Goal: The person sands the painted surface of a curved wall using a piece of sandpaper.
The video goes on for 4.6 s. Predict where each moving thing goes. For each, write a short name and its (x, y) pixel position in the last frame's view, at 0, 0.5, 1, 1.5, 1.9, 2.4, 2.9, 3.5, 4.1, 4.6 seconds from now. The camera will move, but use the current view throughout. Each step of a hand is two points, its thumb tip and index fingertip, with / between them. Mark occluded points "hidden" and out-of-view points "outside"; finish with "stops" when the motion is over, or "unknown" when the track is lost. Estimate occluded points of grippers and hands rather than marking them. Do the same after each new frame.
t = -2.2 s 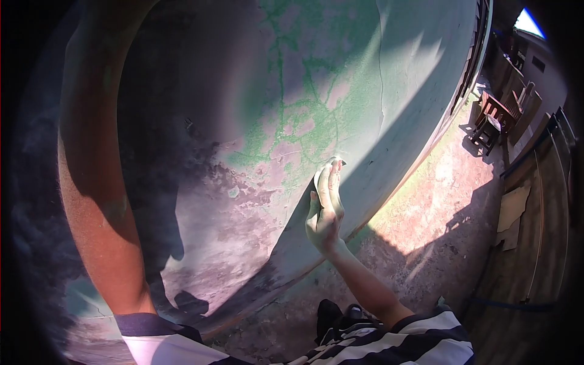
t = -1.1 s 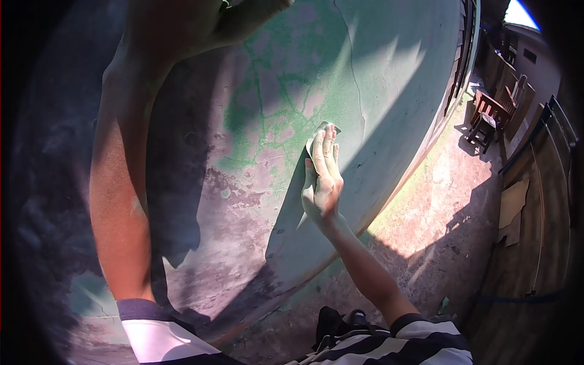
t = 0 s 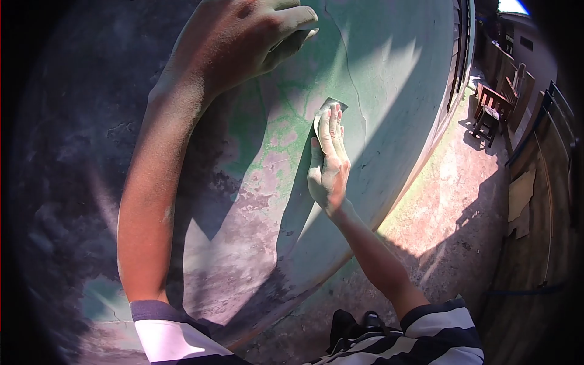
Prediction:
piece of sandpaper: (329, 115) (317, 128) (312, 126) (287, 161) (271, 136) (266, 175) (256, 211) (250, 201) (260, 108) (262, 86)
left hand: (308, 28)/(307, 22) (306, 29)/(302, 23) (305, 25)/(293, 25) (302, 21)/(287, 24) (304, 19)/(278, 25) (301, 19)/(280, 23) (301, 17)/(281, 23) (297, 16)/(279, 26) (295, 23)/(285, 23) outside
right hand: (317, 155)/(323, 116) (309, 159)/(312, 125) (304, 155)/(307, 119) (286, 184)/(279, 149) (267, 174)/(260, 137) (267, 201)/(256, 169) (258, 227)/(244, 202) (253, 223)/(237, 197) (255, 183)/(247, 145) (251, 132)/(259, 86)

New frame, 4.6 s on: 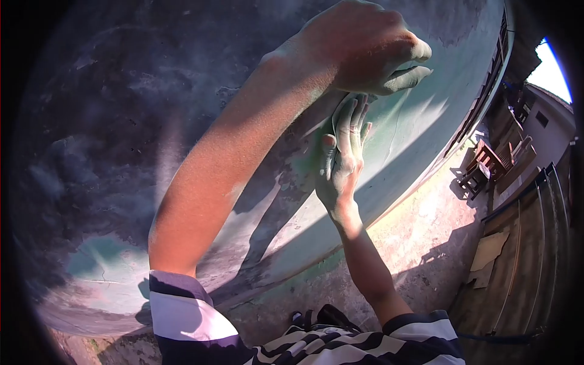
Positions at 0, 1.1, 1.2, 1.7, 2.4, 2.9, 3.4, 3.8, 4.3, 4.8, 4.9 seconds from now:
piece of sandpaper: (349, 109) (318, 175) (323, 161) (320, 151) (322, 147) (307, 173) (308, 180) (333, 139) (347, 136) (351, 123) (345, 136)
left hand: (416, 65)/(402, 58) (414, 65)/(394, 55) (417, 67)/(397, 57) (418, 67)/(395, 60) (420, 72)/(397, 61) (415, 70)/(392, 60) (415, 72)/(392, 61) (416, 71)/(395, 62) (416, 72)/(396, 61) outside outside
right hand: (326, 141)/(346, 107) (304, 187)/(320, 159) (308, 176)/(327, 147) (303, 173)/(318, 141) (295, 181)/(317, 149) (287, 196)/(304, 164) (290, 196)/(308, 166) (307, 174)/(328, 143) (325, 161)/(343, 130) (332, 143)/(350, 110) (326, 152)/(345, 119)

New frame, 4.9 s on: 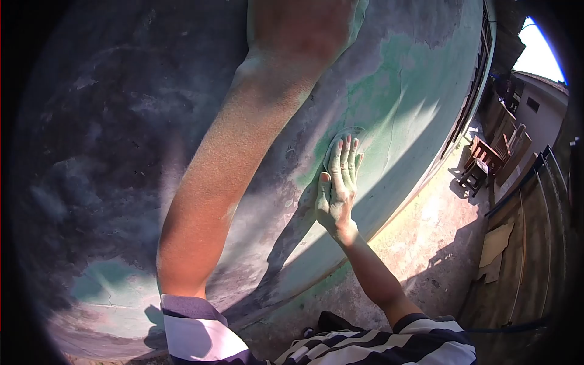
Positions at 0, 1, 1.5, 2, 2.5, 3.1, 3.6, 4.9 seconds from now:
piece of sandpaper: (343, 148) (372, 86) (392, 56) (406, 30) (403, 54) (400, 80) (414, 58) (403, 65)
left hand: outside outside outside (375, 4)/outside (369, 8)/outside (373, 9)/outside (374, 16)/(355, 2) unknown
right hand: (325, 165)/(341, 131) (359, 110)/(371, 76) (372, 83)/(387, 51) (382, 66)/(391, 36) unknown

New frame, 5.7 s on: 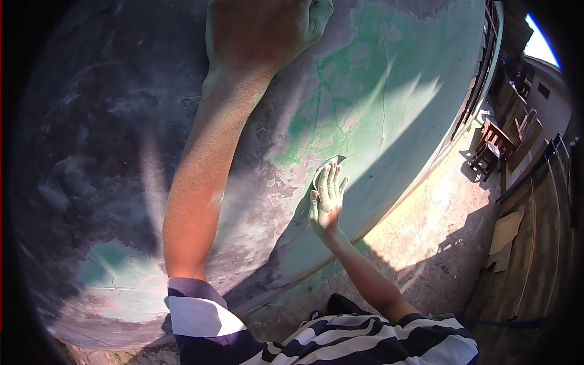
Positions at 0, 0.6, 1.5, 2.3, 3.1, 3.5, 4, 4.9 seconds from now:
piece of sandpaper: (328, 171) (349, 146) (334, 179) (392, 137) (372, 85) (390, 62) (372, 57) (373, 25)
left hand: outside outside outside (388, 136)/(393, 117) (371, 116)/(378, 89) (390, 84)/(397, 59) (376, 74)/(381, 50) (371, 53)/(384, 24)
right hand: (315, 186)/(329, 161) (330, 165)/(348, 140) (321, 194)/(334, 170) (392, 135)/(380, 128) (402, 17)/(392, 16) (406, 18)/(393, 18) outside outside

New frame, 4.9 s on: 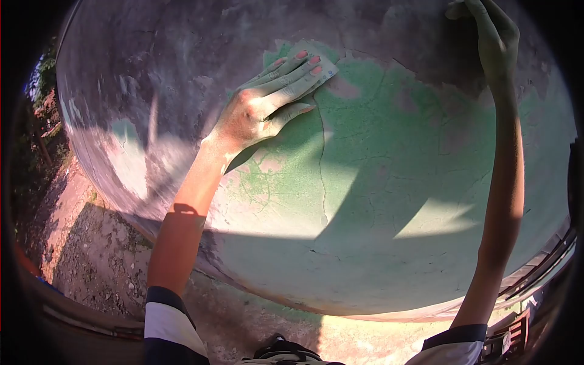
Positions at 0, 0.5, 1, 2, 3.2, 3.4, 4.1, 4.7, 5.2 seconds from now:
piece of sandpaper: (306, 68) (331, 62) (353, 110) (395, 148) (424, 154) (428, 81) (415, 106) (398, 112) (405, 158)
left hand: (303, 103)/(316, 68) (328, 89)/(351, 60) (356, 133)/(363, 101) (398, 163)/(405, 132) (420, 167)/(433, 140) (429, 144)/(442, 112) (414, 138)/(424, 103) (406, 146)/(408, 115) (410, 179)/(412, 156)
right hand: outside outside/(459, 12) (485, 7)/(472, 13) (487, 8)/(472, 14) (495, 18)/(489, 27) (497, 21)/(490, 30) (510, 30)/(497, 37) (506, 24)/(485, 26) (492, 21)/(476, 8)

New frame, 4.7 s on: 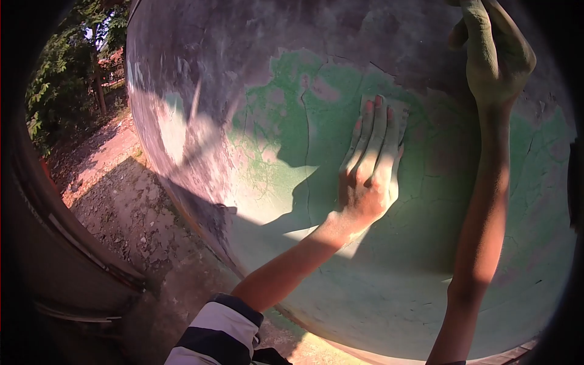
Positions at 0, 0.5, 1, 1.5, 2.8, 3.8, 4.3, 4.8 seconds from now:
piece of sandpaper: (382, 120) (391, 174) (383, 202) (378, 215) (341, 229) (308, 155) (288, 80) (264, 66)
left hand: (390, 159)/(390, 123) (394, 199)/(397, 172) (392, 213)/(391, 182) (380, 227)/(384, 200) (346, 233)/(342, 213) (316, 176)/(308, 148) (302, 109)/(292, 82) (288, 90)/(274, 60)
right hand: outside/(455, 5) outside (467, 3)/outside outside/(449, 6) outside/(448, 11) (461, 7)/(447, 0) (459, 4)/outside (456, 4)/(440, 2)

